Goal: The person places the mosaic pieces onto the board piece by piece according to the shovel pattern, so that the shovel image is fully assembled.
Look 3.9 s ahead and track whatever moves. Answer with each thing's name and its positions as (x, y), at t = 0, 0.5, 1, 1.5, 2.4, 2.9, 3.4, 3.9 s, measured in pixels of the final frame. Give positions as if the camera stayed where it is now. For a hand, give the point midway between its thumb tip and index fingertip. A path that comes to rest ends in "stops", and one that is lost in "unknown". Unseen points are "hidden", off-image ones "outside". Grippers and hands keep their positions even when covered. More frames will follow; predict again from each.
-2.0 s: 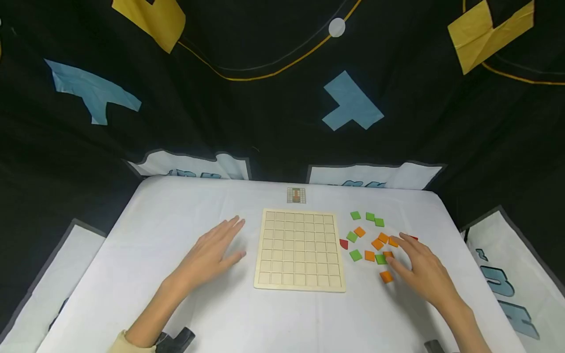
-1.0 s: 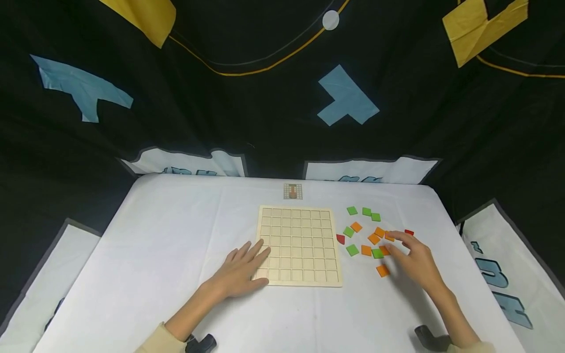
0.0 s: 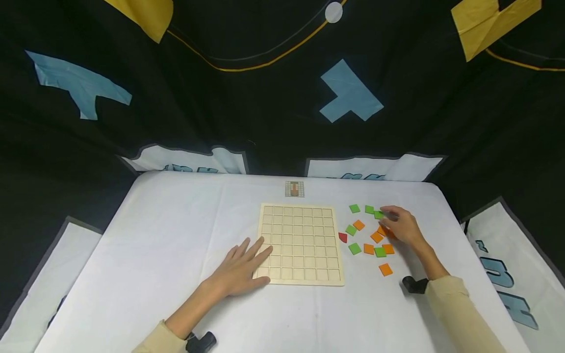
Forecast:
green square tile: (378, 215) (378, 214) (379, 213) (371, 211) (336, 208) (320, 206) (311, 210) (309, 211)
right hand: (373, 214) (371, 212) (371, 212) (362, 210) (326, 207) (310, 207) (301, 208) (299, 211)

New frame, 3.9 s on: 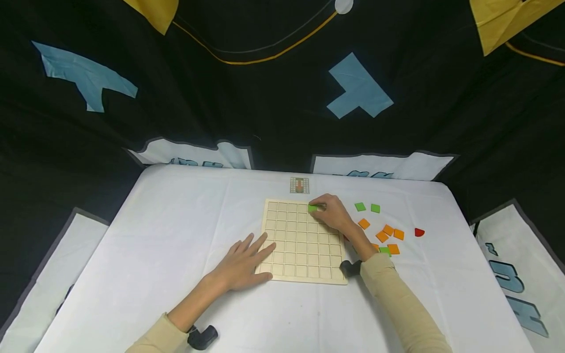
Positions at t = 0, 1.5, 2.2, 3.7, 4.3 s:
green square tile: (375, 208) (375, 208) hidden (370, 203) (343, 196)
right hand: (303, 208) (306, 205) (347, 201) (362, 201) (336, 196)

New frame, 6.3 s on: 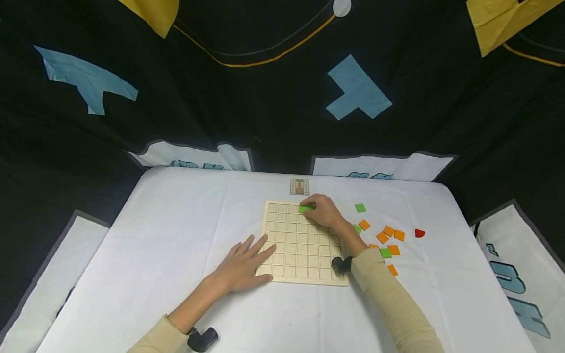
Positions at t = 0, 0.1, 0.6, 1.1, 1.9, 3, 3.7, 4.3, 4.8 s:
green square tile: (360, 208) (360, 208) (360, 208) (360, 208) hidden (360, 208) (361, 208) (347, 202) (320, 201)
right hand: (295, 208) (295, 208) (295, 209) (296, 205) (337, 199) (354, 206) (355, 206) (340, 201) (313, 200)

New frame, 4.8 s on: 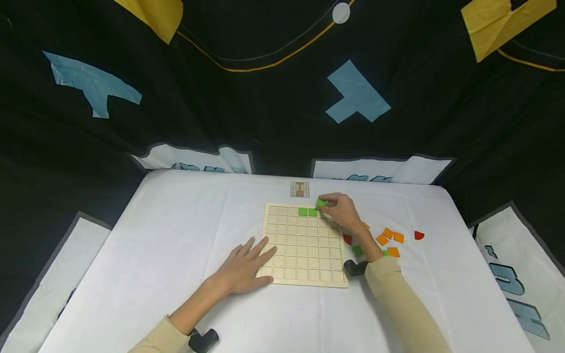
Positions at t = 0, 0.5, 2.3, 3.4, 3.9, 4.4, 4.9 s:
green square tile: (320, 203) (302, 206) (293, 211) stops
right hand: (313, 203) (296, 205) (286, 210) (304, 200) (329, 199) (352, 205) (370, 219)

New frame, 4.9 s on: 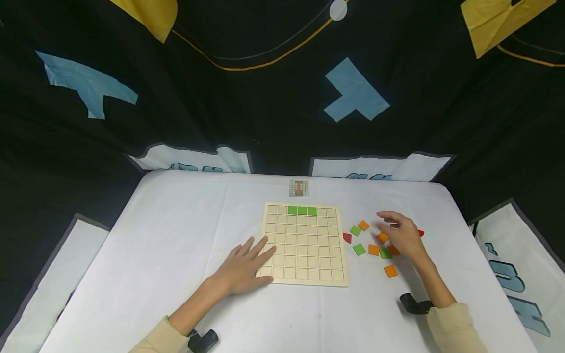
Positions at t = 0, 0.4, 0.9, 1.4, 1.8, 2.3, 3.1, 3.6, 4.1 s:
orange square tile: (382, 237) (382, 237) (381, 237) (379, 237) (377, 235) (348, 224) (306, 219) stops
right hand: (369, 218) (374, 230) (374, 236) (370, 237) (367, 234) (340, 223) (300, 218) (297, 220) (295, 219)

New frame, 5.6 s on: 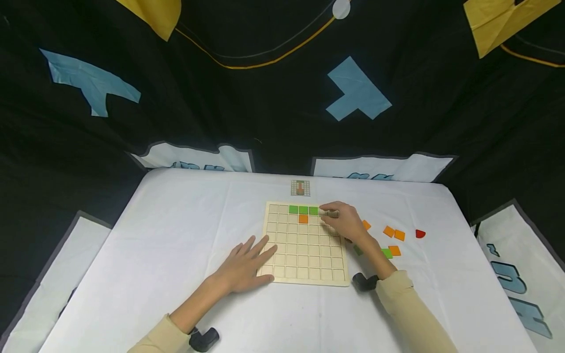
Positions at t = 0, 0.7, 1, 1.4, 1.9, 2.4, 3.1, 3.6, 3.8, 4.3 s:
orange square tile: (366, 225) (366, 225) (366, 225) (365, 225) (365, 225) (360, 222) (321, 222) (310, 226) (309, 227) (306, 229)
right hand: (314, 213) (356, 220) (361, 224) (360, 225) (360, 225) (353, 222) (315, 222) (304, 225) stops

